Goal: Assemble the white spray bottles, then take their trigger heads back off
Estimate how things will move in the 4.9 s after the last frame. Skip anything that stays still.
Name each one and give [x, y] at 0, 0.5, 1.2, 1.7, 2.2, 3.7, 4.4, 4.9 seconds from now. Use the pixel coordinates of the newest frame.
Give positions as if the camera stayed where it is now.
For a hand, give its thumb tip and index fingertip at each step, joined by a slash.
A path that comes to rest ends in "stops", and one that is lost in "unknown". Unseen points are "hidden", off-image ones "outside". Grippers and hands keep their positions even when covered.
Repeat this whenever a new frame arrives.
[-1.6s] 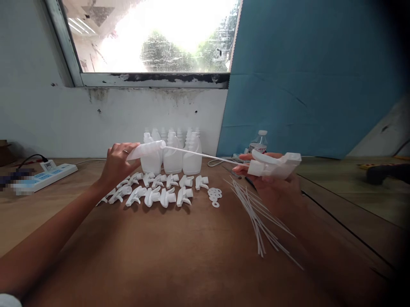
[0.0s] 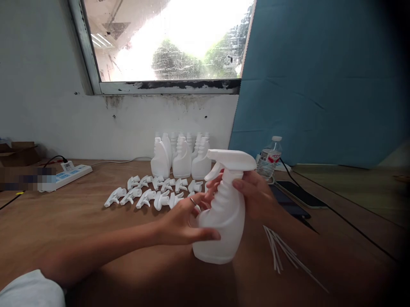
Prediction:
white plastic spray bottle body: [223, 223] [219, 226] [212, 223] [213, 222] [216, 224] [220, 230] [221, 196] [100, 162]
white trigger head with dip tube: [232, 162] [228, 163] [222, 163] [223, 163] [222, 164] [227, 166] [277, 133] [90, 133]
left hand: [219, 236]/[219, 203] [221, 162]/[221, 153] [216, 163]/[216, 154] [215, 162]/[216, 154] [215, 162]/[217, 154] [216, 162]/[217, 157] [204, 205]/[202, 186] [109, 166]/[92, 169]
right hand: [232, 181]/[217, 176] [223, 181]/[218, 181] [218, 181]/[212, 176] [218, 178]/[212, 176] [226, 176]/[213, 178] [212, 190]/[205, 189] [248, 152]/[233, 133] [257, 174]/[250, 160]

